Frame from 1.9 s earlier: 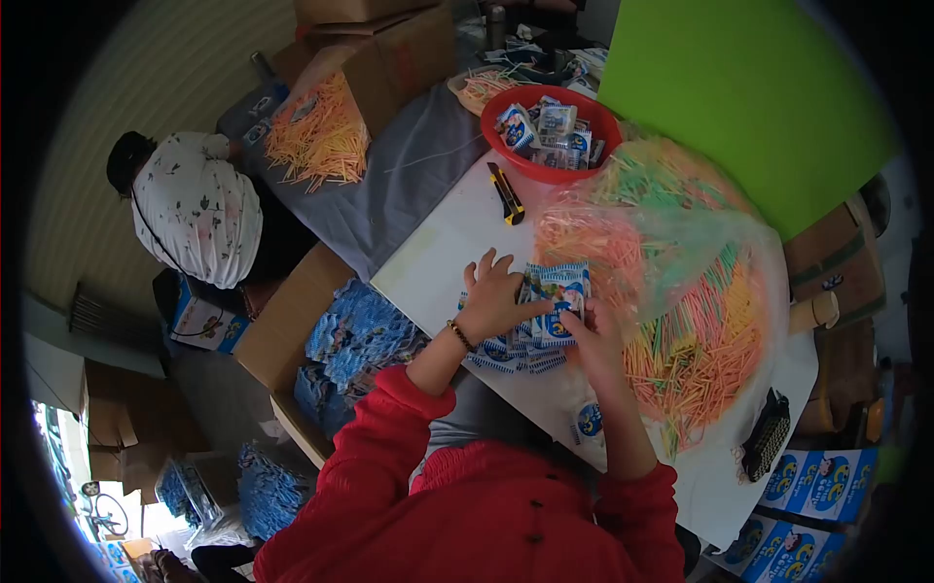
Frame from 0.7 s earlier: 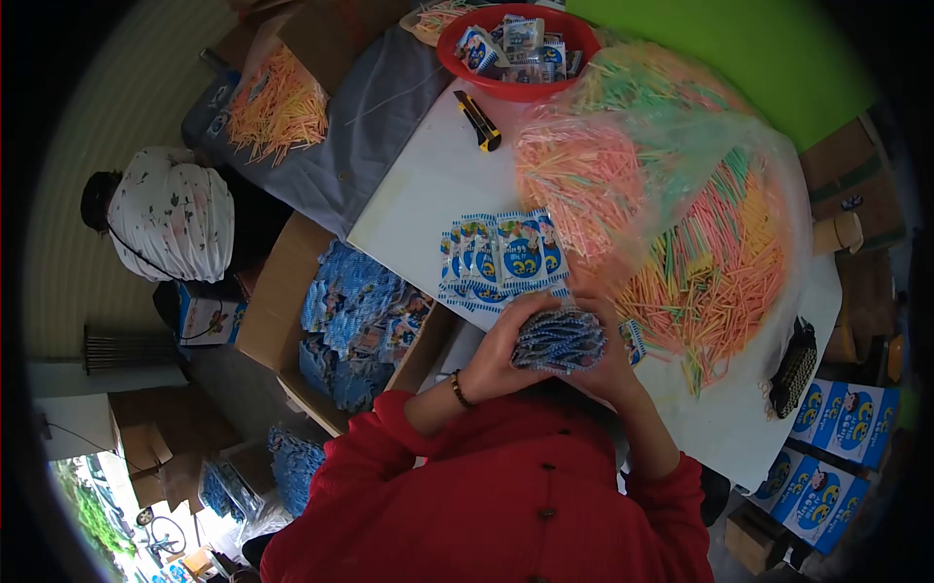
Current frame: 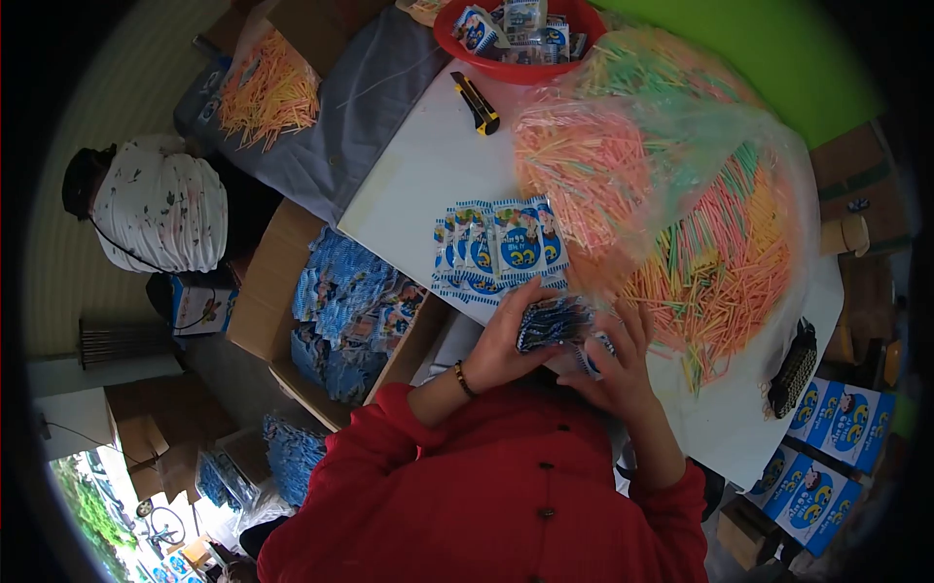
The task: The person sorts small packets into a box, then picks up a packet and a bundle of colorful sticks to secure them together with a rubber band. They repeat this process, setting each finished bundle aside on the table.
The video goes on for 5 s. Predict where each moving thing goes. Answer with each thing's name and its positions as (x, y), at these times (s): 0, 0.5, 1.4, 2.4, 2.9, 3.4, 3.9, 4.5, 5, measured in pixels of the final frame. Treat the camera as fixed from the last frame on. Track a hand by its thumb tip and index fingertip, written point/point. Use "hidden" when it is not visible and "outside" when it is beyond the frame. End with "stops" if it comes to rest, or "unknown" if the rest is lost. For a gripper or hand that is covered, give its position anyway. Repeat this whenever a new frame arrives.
stack of blue packets: (552, 324) (559, 329) (564, 334) (380, 334) (395, 322) stops
stack of blue packets: (498, 248) (498, 248) (498, 248) (498, 248) (498, 248) (491, 252) (489, 285) (463, 232) (456, 227)
left hand: (556, 352)/(537, 275) (556, 354)/(543, 286) (551, 357)/(545, 290) (372, 338)/(355, 320) (391, 347)/(369, 311) (479, 225)/(436, 209) (490, 302)/(479, 250) (467, 273)/(444, 200) (457, 270)/(428, 197)
right hand: (565, 366)/(597, 322) (586, 362)/(592, 357) (562, 354)/(596, 279) (450, 417)/(441, 346) (511, 373)/(501, 343) (535, 253)/(547, 240) (510, 302)/(527, 249) (466, 264)/(493, 197) (460, 270)/(472, 186)

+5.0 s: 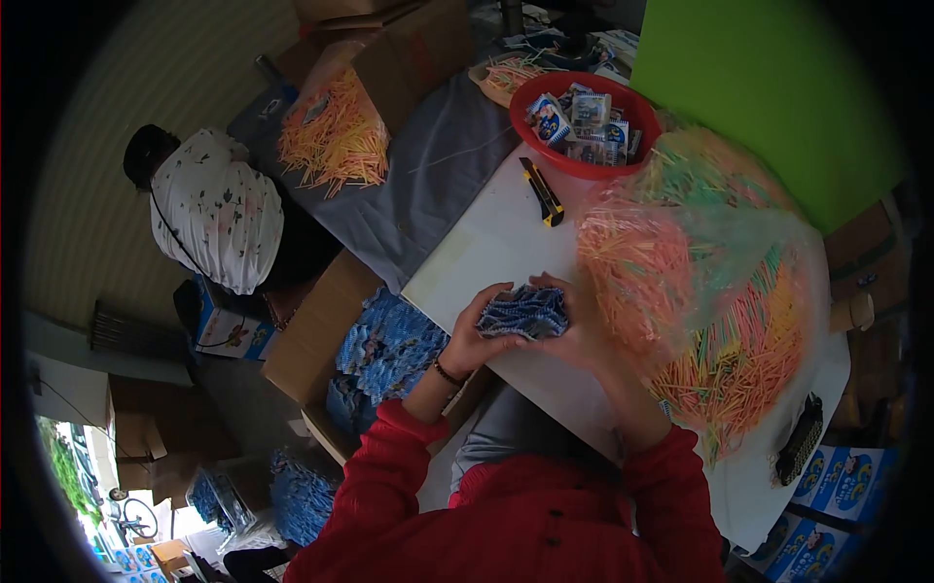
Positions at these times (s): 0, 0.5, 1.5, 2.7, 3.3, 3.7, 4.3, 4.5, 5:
stack of blue packets: (524, 313) (519, 319) (368, 439) hidden hidden hidden hidden hidden hidden
small blue and white packet: hidden hidden hidden (655, 432) (672, 401) (671, 414) (667, 400) (671, 400) (675, 410)
bundle of colorful sticks: hidden hidden hidden hidden hidden hidden (764, 333) (758, 384) (732, 412)
left hand: (524, 353)/(504, 283) (511, 358)/(497, 275) (353, 422)/(341, 426) (616, 426)/(613, 415) (657, 391)/(661, 382) (655, 412)/(669, 401) (661, 388)/(666, 393) (668, 387)/(675, 394) (669, 403)/(673, 408)
right hand: (527, 354)/(547, 279) (525, 354)/(545, 296) (506, 452)/(524, 365) (598, 496)/(597, 489) (682, 444)/(679, 439) (738, 324)/(744, 320) (755, 337)/(758, 336) (748, 379)/(745, 374) (723, 413)/(721, 405)

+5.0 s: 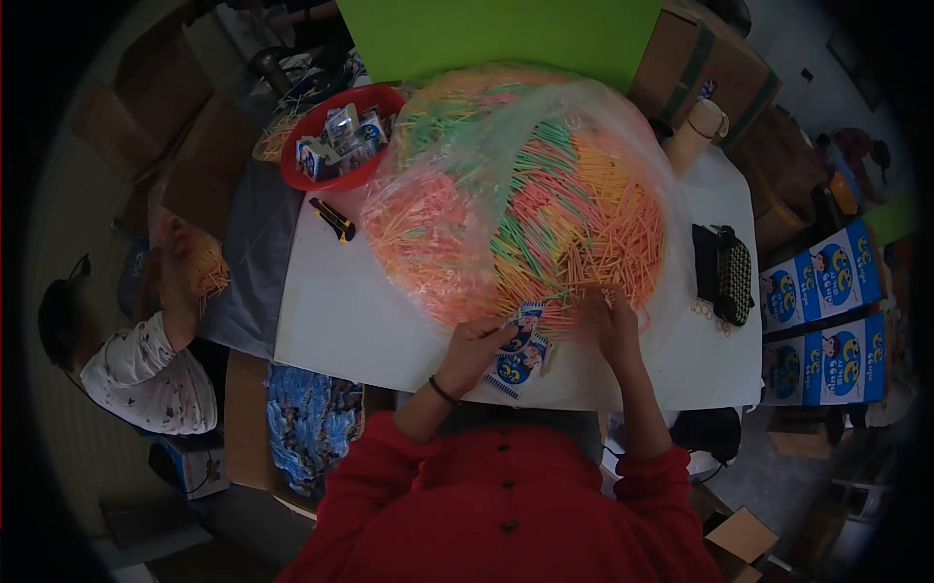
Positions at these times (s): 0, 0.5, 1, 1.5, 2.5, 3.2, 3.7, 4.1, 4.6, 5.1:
small blue and white packet: (518, 329) (514, 323) (524, 336) (524, 333) (369, 335) stops
small blue and white packet: hidden hidden hidden hidden hidden (516, 358) (497, 305) (517, 319) (480, 315) (501, 349)
small blue and white packet: hidden hidden hidden hidden hidden hidden hidden (527, 331) (530, 305) (529, 297)
bundle of colorful sticks: (601, 296) (592, 306) (578, 312) (560, 309) hidden hidden hidden hidden hidden hidden
bundle of colorful sticks: hidden hidden hidden hidden (547, 206) (595, 293) (607, 300) (568, 313) (558, 319) (538, 325)
left hand: (510, 327)/(521, 328) (507, 324)/(517, 325) (523, 346)/(533, 332) (520, 343)/(529, 327) (357, 321)/(339, 305) (520, 348)/(507, 335) (480, 292)/(497, 288) (518, 319)/(517, 316) (471, 308)/(479, 302) (509, 351)/(515, 333)
right hand: (590, 302)/(585, 296) (582, 299)/(580, 293) (579, 304)/(563, 304) (567, 301)/(552, 304) (544, 223)/(555, 208) (589, 292)/(585, 281) (628, 283)/(614, 277) (591, 297)/(575, 298) (561, 309)/(547, 309) (541, 322)/(531, 325)

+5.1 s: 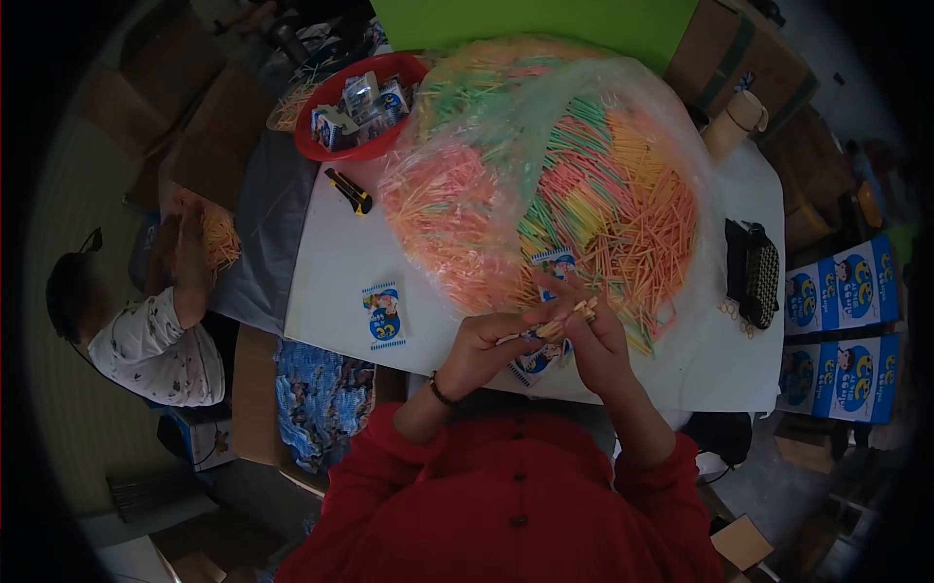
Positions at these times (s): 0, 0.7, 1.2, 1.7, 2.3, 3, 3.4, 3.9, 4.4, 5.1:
small blue and white packet: (522, 338) (447, 341) (398, 325) (388, 328) stops
small blue and white packet: (555, 274) (555, 274) (555, 274) (555, 274) (542, 301) (536, 310) (543, 325) (543, 327) (399, 292) (392, 295)
bundle of colorful sticks: hidden hidden hidden (590, 194) (642, 287) (627, 284) (588, 312) (553, 318) hidden hidden
bundle of colorful sticks: hidden hidden hidden hidden hidden hidden hidden hidden (583, 200) (635, 292)
left hand: (531, 341)/(539, 323) (448, 344)/(452, 327) (396, 306)/(391, 292) (557, 300)/(530, 293) (540, 293)/(553, 288) (530, 306)/(543, 304) (547, 335)/(558, 322) (544, 331)/(556, 305) (409, 303)/(396, 281) (541, 336)/(526, 322)
right hand: (569, 317)/(559, 319) (622, 284)/(623, 261) (570, 206)/(583, 197) (586, 207)/(592, 205) (638, 287)/(629, 278) (622, 285)/(617, 280) (603, 302)/(590, 302) (555, 336)/(552, 292) (573, 221)/(585, 205) (633, 284)/(627, 279)

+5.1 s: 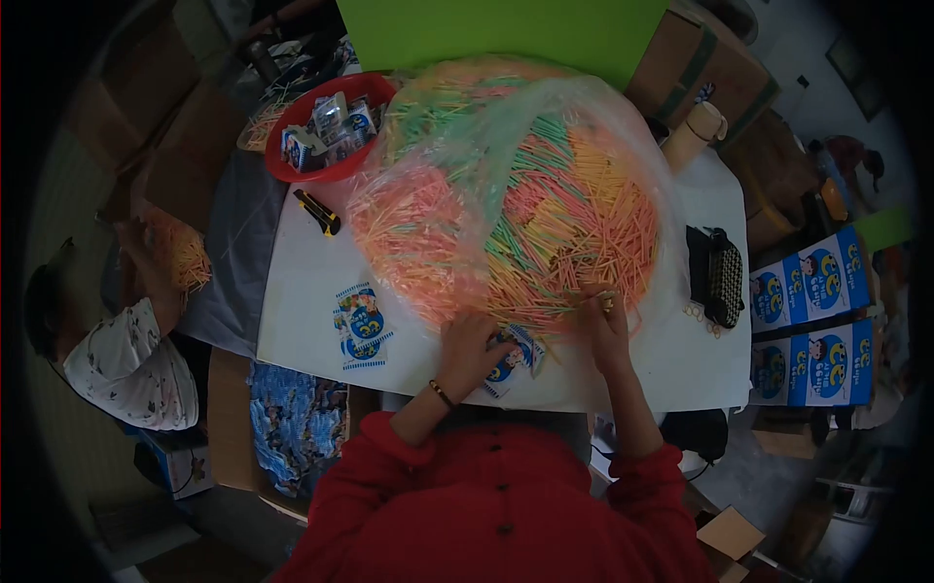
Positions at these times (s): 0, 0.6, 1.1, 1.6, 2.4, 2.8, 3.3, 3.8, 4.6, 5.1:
small blue and white packet: (506, 360) (473, 310) (494, 336) (508, 335) (498, 336) (495, 337) (512, 341) (513, 350) (498, 331) (369, 308)
bundle of colorful sticks: (600, 302) (594, 308) (608, 303) (543, 315) hidden hidden hidden hidden hidden hidden
bundle of colorful sticks: hidden hidden hidden hidden hidden (567, 239) (601, 310) (562, 325) hidden hidden
left hand: (510, 350)/(495, 336) (458, 294)/(467, 286) (490, 329)/(501, 324) (506, 348)/(519, 333) (487, 322)/(504, 323) (482, 323)/(502, 323) (502, 337)/(515, 337) (514, 354)/(525, 335) (504, 340)/(509, 317) (381, 314)/(363, 290)
right hand: (598, 293)/(592, 290) (589, 305)/(585, 295) (628, 283)/(608, 283) (550, 308)/(537, 312) (549, 260)/(556, 257) (561, 249)/(568, 243) (591, 308)/(585, 302) (568, 322)/(545, 323) (563, 290)/(568, 265) (546, 241)/(550, 229)

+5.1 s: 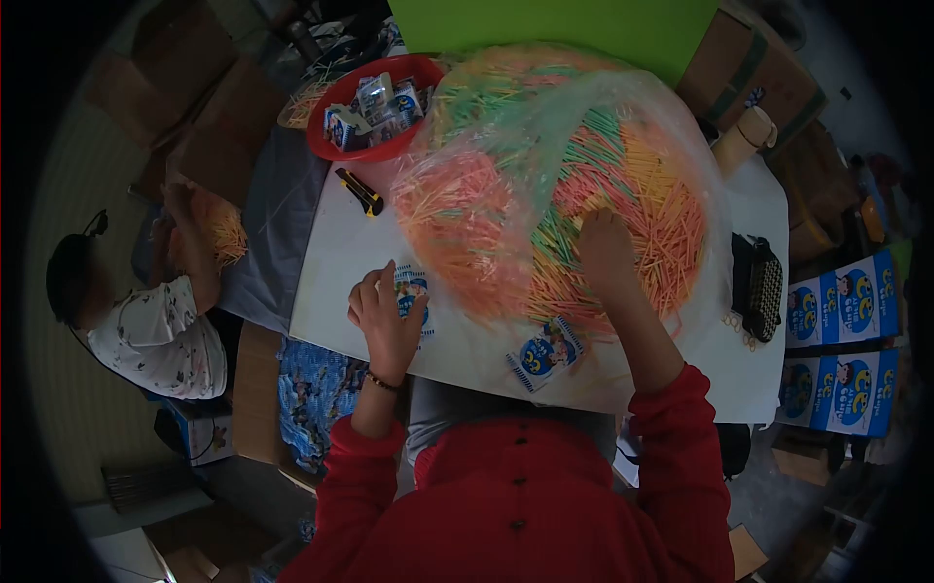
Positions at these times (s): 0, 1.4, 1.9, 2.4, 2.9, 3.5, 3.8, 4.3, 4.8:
small blue and white packet: (543, 356) (536, 315) (546, 339) (557, 336) (554, 311) (420, 294) (403, 294) stops
bundle of colorful sticks: (587, 217) (645, 314) (606, 318) (569, 325) hidden hidden hidden hidden hidden
bundle of colorful sticks: hidden hidden hidden hidden hidden hidden (592, 212) (624, 237) (638, 303)
left hand: (421, 299)/(404, 275) (530, 307)/(545, 303) (553, 351)/(562, 335) (558, 347)/(572, 324) (554, 327)/(564, 289) (420, 293)/(414, 269) (516, 329)/(506, 301) (549, 320)/(541, 309) (544, 317)/(555, 306)
right hand: (592, 236)/(597, 224) (654, 303)/(642, 296) (598, 318)/(587, 322) (557, 339)/(549, 314) (588, 309)/(590, 285) (590, 250)/(599, 239) (583, 244)/(592, 234) (616, 253)/(617, 247) (634, 303)/(629, 293)

